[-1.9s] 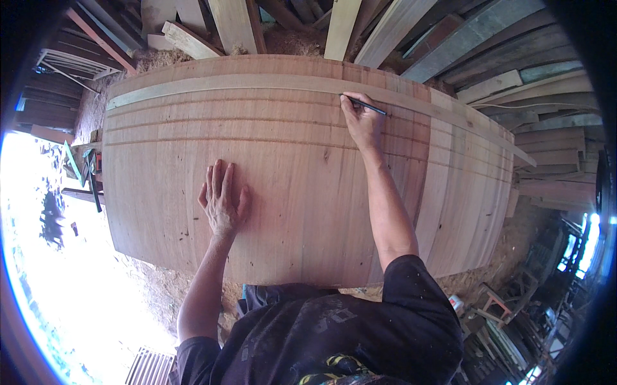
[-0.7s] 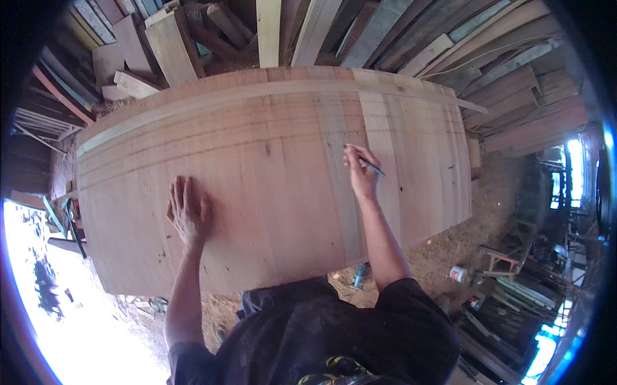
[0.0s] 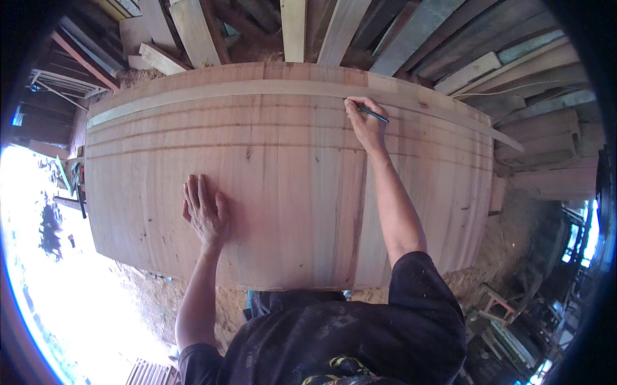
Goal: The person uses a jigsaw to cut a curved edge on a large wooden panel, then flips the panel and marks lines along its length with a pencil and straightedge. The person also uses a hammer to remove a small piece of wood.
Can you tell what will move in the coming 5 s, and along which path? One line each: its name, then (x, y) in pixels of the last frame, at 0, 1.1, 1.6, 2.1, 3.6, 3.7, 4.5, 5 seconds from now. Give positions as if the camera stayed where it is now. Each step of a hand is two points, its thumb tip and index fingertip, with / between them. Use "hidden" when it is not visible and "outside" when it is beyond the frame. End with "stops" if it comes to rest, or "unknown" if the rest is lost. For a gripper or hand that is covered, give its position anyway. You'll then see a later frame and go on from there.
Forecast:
dark blue marking pen: (368, 111) (365, 114) (377, 124) (431, 128) (425, 129) (430, 131) (459, 137) (459, 137)
right hand: (348, 101)/(348, 100) (345, 101)/(348, 99) (356, 109)/(356, 105) (412, 117)/(411, 116) (412, 119)/(412, 118) (416, 118)/(416, 117) (449, 126)/(448, 125) (450, 126)/(449, 125)

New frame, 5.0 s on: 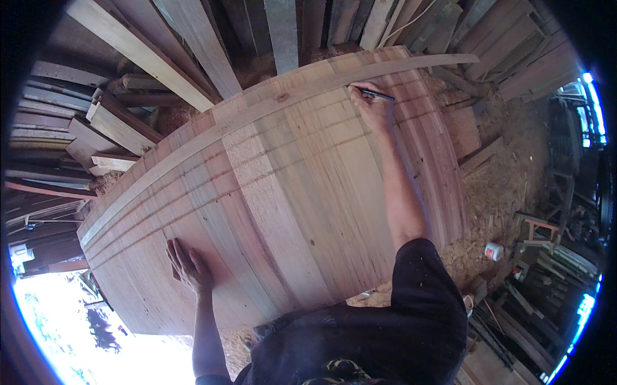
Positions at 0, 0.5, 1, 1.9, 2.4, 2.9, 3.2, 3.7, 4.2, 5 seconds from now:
dark blue marking pen: (372, 92) (372, 93) (377, 90) (373, 87) (306, 109) (312, 109) (315, 106) (240, 138) (247, 140) (193, 177)
right hand: (351, 88)/(352, 87) (351, 88)/(352, 87) (355, 84)/(355, 84) (354, 84)/(355, 84) (282, 111)/(284, 109) (286, 110)/(289, 110) (288, 106)/(291, 105) (219, 142)/(222, 141) (225, 138)/(229, 137) (177, 176)/(180, 172)

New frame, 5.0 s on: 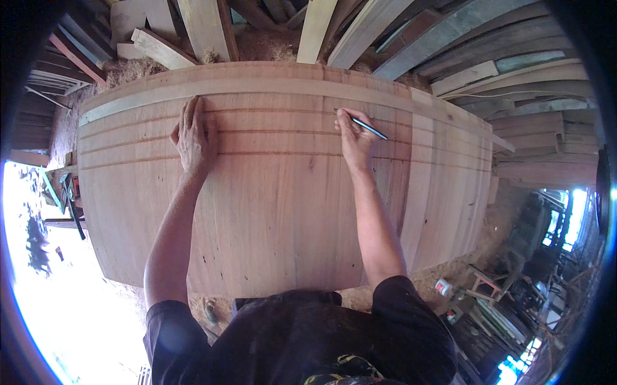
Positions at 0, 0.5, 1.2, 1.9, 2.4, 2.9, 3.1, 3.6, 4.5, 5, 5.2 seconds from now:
dark blue marking pen: (363, 125) (351, 117) (356, 114) (277, 102) (277, 102) (201, 103) (198, 105) (199, 105) (137, 105) stops
left hand: (210, 117)/(199, 98) (163, 156)/(146, 142) (145, 180)/(128, 171) (151, 180)/(134, 169) (153, 181)/(135, 170) (163, 181)/(145, 166) (166, 182)/(148, 166) (168, 183)/(151, 165) (171, 185)/(158, 163) stops
right hand: (341, 112)/(343, 110) (328, 105)/(330, 105) (333, 99)/(334, 97) (253, 97)/(256, 96) (254, 95)/(258, 94) (180, 102)/(184, 101) (177, 104)/(181, 102) (180, 104)/(184, 101) (125, 112)/(127, 108) (126, 111)/(128, 107) (127, 105)/(131, 98)

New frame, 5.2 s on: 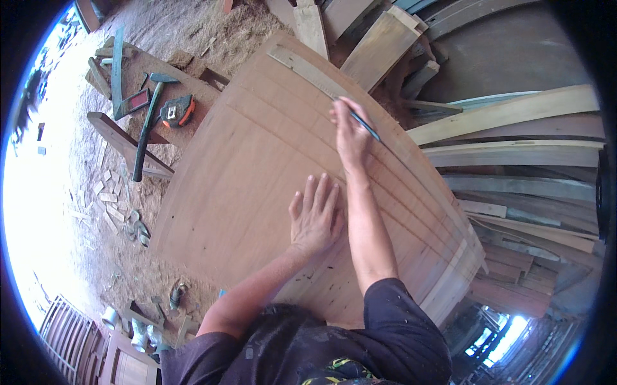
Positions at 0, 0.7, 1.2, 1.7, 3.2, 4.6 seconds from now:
dark blue marking pen: (361, 121) (373, 229) (307, 283) hidden (338, 290) (348, 299)
long thin wooden straightedge: (430, 186) (408, 221) (379, 252) (366, 275) (374, 269) (376, 273)
left hand: (338, 216)/(334, 186) (244, 210)/(220, 182) (165, 214)/(160, 198) (184, 192)/(176, 170) (168, 175)/(167, 164) (179, 203)/(172, 190)
right hand: (344, 105)/(345, 99) (362, 222)/(370, 211) (298, 279)/(307, 271) (339, 293)/(344, 286) (330, 286)/(343, 279) (345, 292)/(352, 285)

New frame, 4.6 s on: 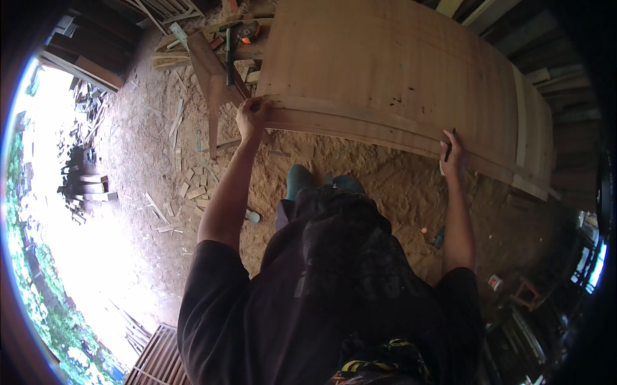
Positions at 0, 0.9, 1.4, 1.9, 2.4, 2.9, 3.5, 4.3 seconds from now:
dark blue marking pen: (449, 146) (340, 123) (341, 126) (341, 125) (341, 125) (362, 140) (401, 142) (400, 141)
long thin wooden straightedge: (468, 147) (456, 138) (455, 136) (455, 136) (454, 136) (454, 140) (446, 139) (448, 140)
right hand: (443, 139)/(445, 130) (324, 117)/(326, 114) (325, 120)/(327, 116) (324, 121)/(327, 117) (323, 121)/(326, 117) (347, 129)/(346, 126) (387, 131)/(388, 131) (386, 131)/(387, 130)

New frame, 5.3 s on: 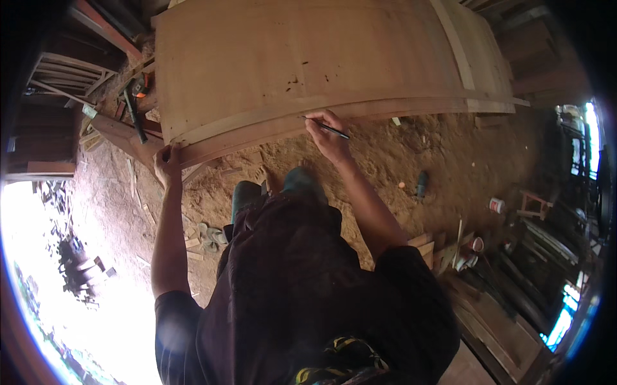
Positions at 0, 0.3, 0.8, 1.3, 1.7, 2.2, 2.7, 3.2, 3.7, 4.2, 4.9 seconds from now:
dark blue marking pen: (328, 128) (385, 120) (380, 110) (375, 108) (376, 108) (374, 107) (408, 124) (431, 103) (423, 103) (422, 103) (429, 110)
long thin wooden straightedge: (376, 94) (367, 86) (378, 90) (377, 89) (377, 89) (377, 90) (377, 90) (382, 90) (383, 90) (381, 89) (372, 88)
left hand: (178, 143)/(170, 146) (162, 148)/(150, 151) (267, 134)/(247, 112) (262, 134)/(245, 111) (261, 135)/(245, 112) unknown
right hand: (310, 120)/(311, 116) (363, 109)/(362, 106) (363, 103)/(363, 102) (360, 103)/(360, 101) (359, 103)/(361, 100) (359, 103)/(360, 101) (393, 117)/(392, 113) (417, 99)/(416, 98) (410, 98)/(410, 97) (409, 98)/(410, 96) (416, 104)/(415, 102)

